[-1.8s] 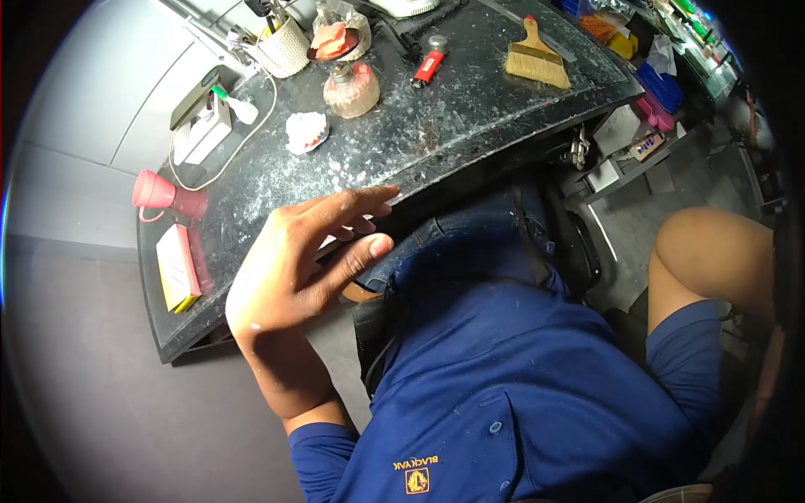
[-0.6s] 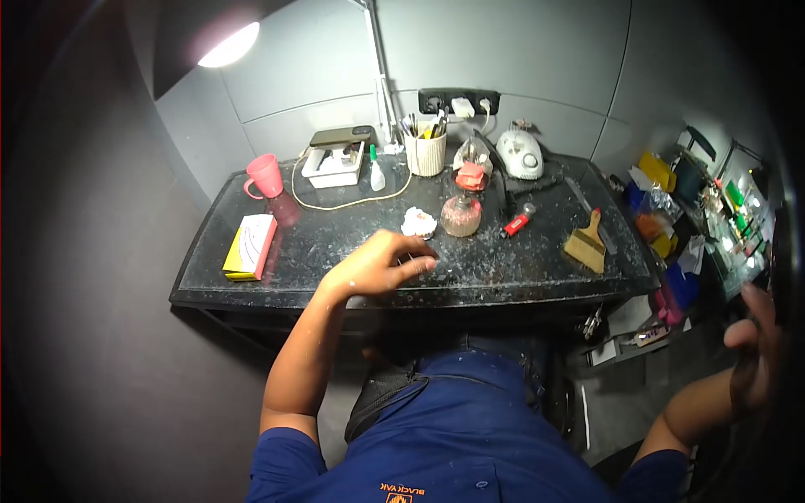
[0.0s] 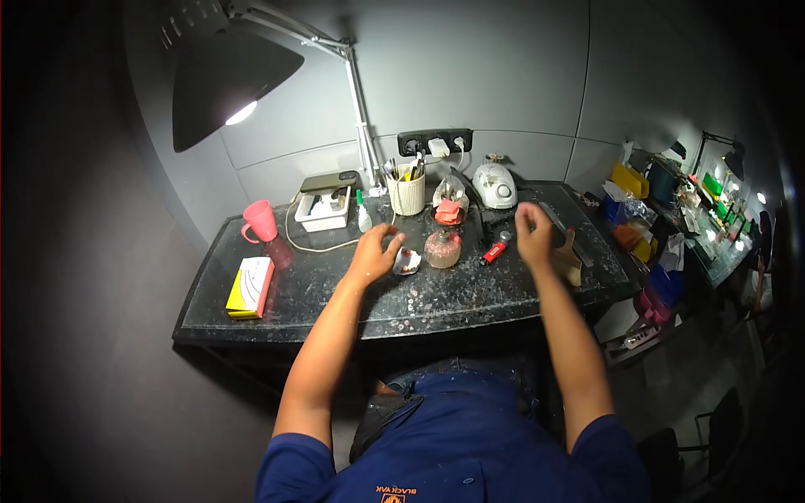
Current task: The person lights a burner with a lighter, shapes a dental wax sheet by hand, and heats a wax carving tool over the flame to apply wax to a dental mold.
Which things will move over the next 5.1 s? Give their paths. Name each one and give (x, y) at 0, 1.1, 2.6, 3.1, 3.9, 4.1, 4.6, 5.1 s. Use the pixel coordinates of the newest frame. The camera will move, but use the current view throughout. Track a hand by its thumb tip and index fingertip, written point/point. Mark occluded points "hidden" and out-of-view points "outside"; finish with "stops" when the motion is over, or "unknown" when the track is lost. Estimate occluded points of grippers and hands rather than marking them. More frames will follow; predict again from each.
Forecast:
left hand: (402, 237)/(395, 232) (404, 248)/(397, 244) (404, 256)/(399, 248) stops
right hand: (515, 213)/(518, 205) (498, 263)/(495, 250) (506, 258)/(510, 236) unknown

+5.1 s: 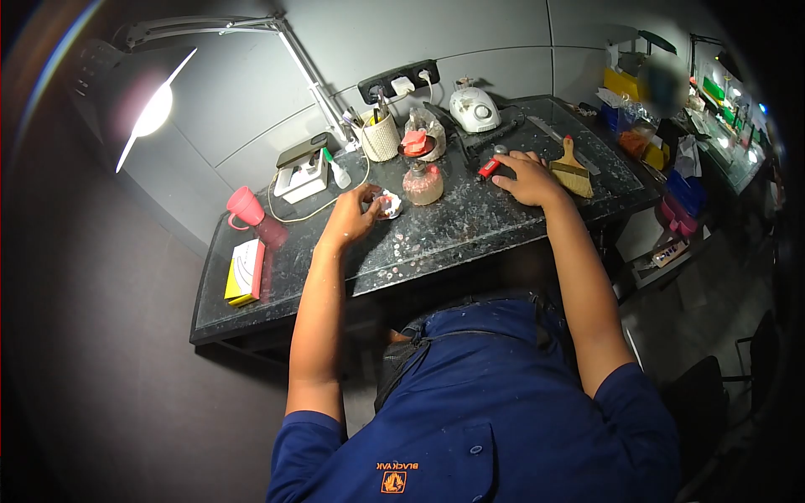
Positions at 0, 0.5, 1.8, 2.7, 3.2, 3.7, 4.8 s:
wooden-handled wax knife: hidden hidden hidden hidden (318, 100) (320, 167) (335, 183)
left hand: (382, 201)/(377, 193) (382, 201)/(377, 191) (380, 202)/(377, 193) (343, 102)/(339, 104) (287, 79)/(288, 81) (300, 155)/(303, 157) (330, 160)/(332, 167)

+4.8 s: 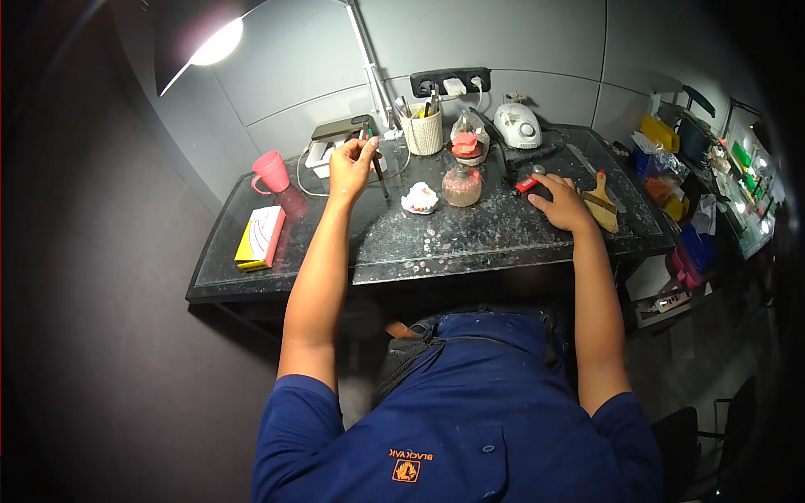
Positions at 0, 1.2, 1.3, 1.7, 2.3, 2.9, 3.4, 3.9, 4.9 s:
white plaster dental mold: (419, 199) (419, 199) (419, 199) (419, 199) (419, 199) (419, 199) (420, 199) (413, 172) (399, 146)
wooden-handled wax knife: (376, 166) (375, 162) (366, 155) (466, 199) (502, 163) (504, 165) (504, 166) (501, 170) (503, 172)
left hand: (376, 142)/(376, 150) (380, 153)/(369, 160) (377, 144)/(368, 146) (463, 210)/(463, 197) (416, 164)/(406, 170) (413, 189)/(410, 184) (410, 192)/(412, 184) (404, 167)/(404, 160) (389, 145)/(383, 135)
right hand: (533, 200)/(537, 175) (532, 201)/(536, 176) (532, 198)/(538, 176) (464, 216)/(465, 196) (524, 158)/(520, 159) (523, 168)/(521, 163) (522, 169)/(519, 164) (514, 175)/(516, 170) (514, 176)/(512, 170)

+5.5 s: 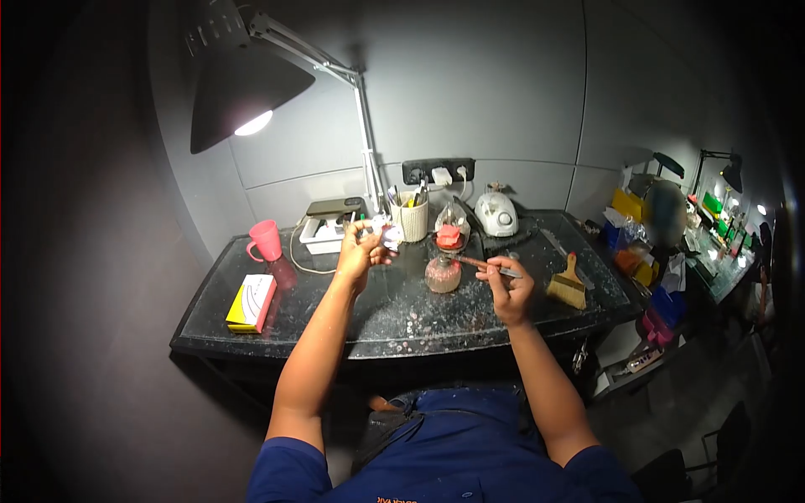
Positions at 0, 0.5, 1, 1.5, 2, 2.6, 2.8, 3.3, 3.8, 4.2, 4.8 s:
white plaster dental mold: (384, 234) (390, 237) (383, 237) (384, 238) (390, 243) (390, 245) (391, 243) (403, 262) (405, 270) (403, 269) (398, 263)
wooden-handled wax knife: (482, 264) (481, 264) (494, 259) (472, 252) (475, 249) (482, 258) (483, 259) (474, 264) (454, 278) (471, 266) (476, 253)
left hand: (378, 232)/(375, 225) (380, 227)/(377, 223) (382, 231)/(375, 225) (383, 233)/(377, 228) (381, 231)/(383, 229) (371, 224)/(391, 226) (371, 222)/(393, 228) (399, 239)/(418, 249) (406, 242)/(418, 265) (401, 239)/(414, 264) (391, 231)/(404, 265)
right hand: (491, 267)/(490, 263) (492, 269)/(489, 264) (511, 267)/(508, 259) (482, 258)/(482, 252) (488, 248)/(485, 247) (499, 258)/(496, 256) (498, 259)/(494, 257) (490, 266)/(485, 261) (467, 281)/(462, 274) (489, 268)/(484, 263) (486, 253)/(485, 250)

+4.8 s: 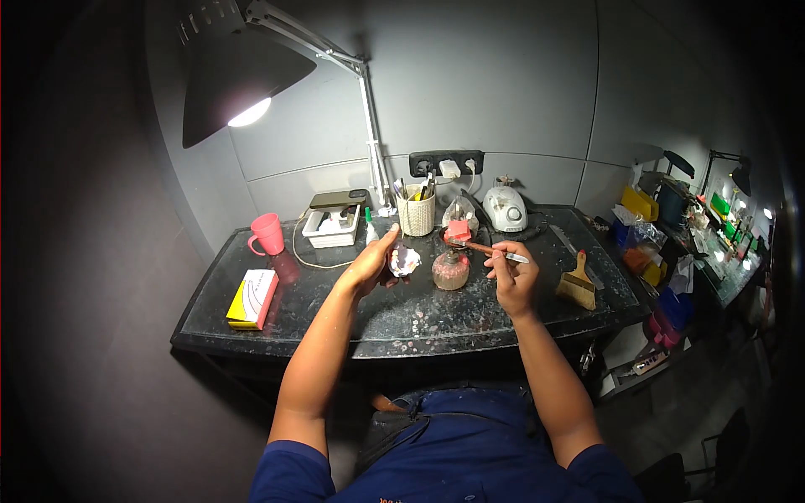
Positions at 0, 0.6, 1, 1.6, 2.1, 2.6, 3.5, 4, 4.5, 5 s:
white plaster dental mold: (404, 260) (409, 266) (409, 266) (408, 259) (410, 262) (410, 262) (403, 232) (408, 235) stops
wooden-handled wax knife: (485, 250) (458, 271) (456, 274) (489, 245) (462, 261) (458, 261) (487, 242) (490, 242) (457, 253) (481, 237)
left hand: (397, 226)/(410, 261) (406, 233)/(413, 265) (409, 234)/(412, 265) (404, 231)/(411, 261) (402, 229)/(410, 261) (402, 231)/(411, 263) (394, 232)/(398, 214) (393, 230)/(404, 216) (390, 226)/(411, 225) (395, 229)/(410, 222)
right hand: (496, 251)/(494, 248) (475, 272)/(470, 267) (472, 276)/(468, 271) (499, 240)/(497, 242) (478, 258)/(474, 257) (472, 260)/(470, 257) (503, 239)/(498, 237) (505, 238)/(501, 238) (472, 256)/(467, 249) (499, 236)/(494, 234)

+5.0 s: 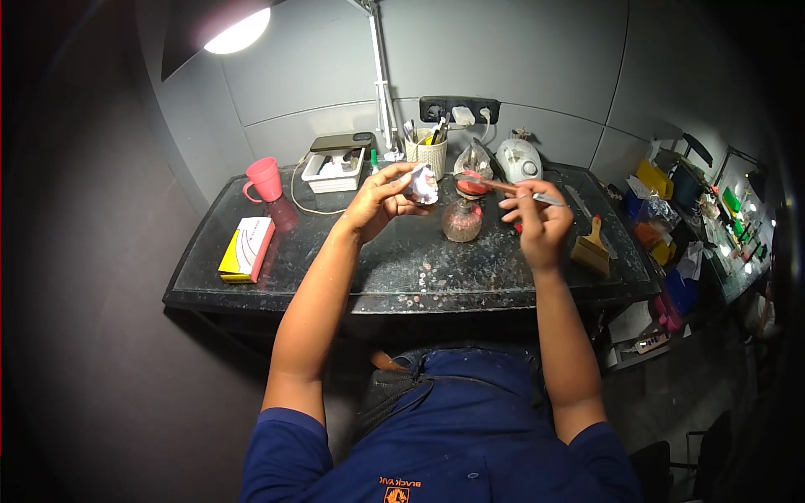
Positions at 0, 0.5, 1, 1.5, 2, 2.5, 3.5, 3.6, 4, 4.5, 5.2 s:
wooden-handled wax knife: (502, 187) (506, 194) (500, 196) (479, 206) (479, 208) (507, 192) (512, 189) (514, 188) (510, 192) (502, 194) (475, 203)
pink wax sheet piece: (473, 181) (473, 181) (473, 181) (473, 181) (473, 181) (473, 181) (485, 173) (490, 172) (483, 210) (483, 210) hidden
left hand: (406, 172)/(422, 166) (404, 172)/(419, 163) (401, 168)/(426, 184) (402, 167)/(428, 181) (408, 171)/(428, 186) (413, 176)/(428, 193) (412, 173)/(429, 186) stops
right hand: (522, 188)/(516, 186) (523, 192)/(520, 191) (528, 194)/(518, 194) (499, 208)/(492, 203) (496, 212)/(492, 206) (522, 194)/(518, 191) (527, 192)/(526, 189) (529, 190)/(527, 186) (528, 192)/(523, 189) (527, 192)/(518, 191) (494, 206)/(488, 199)

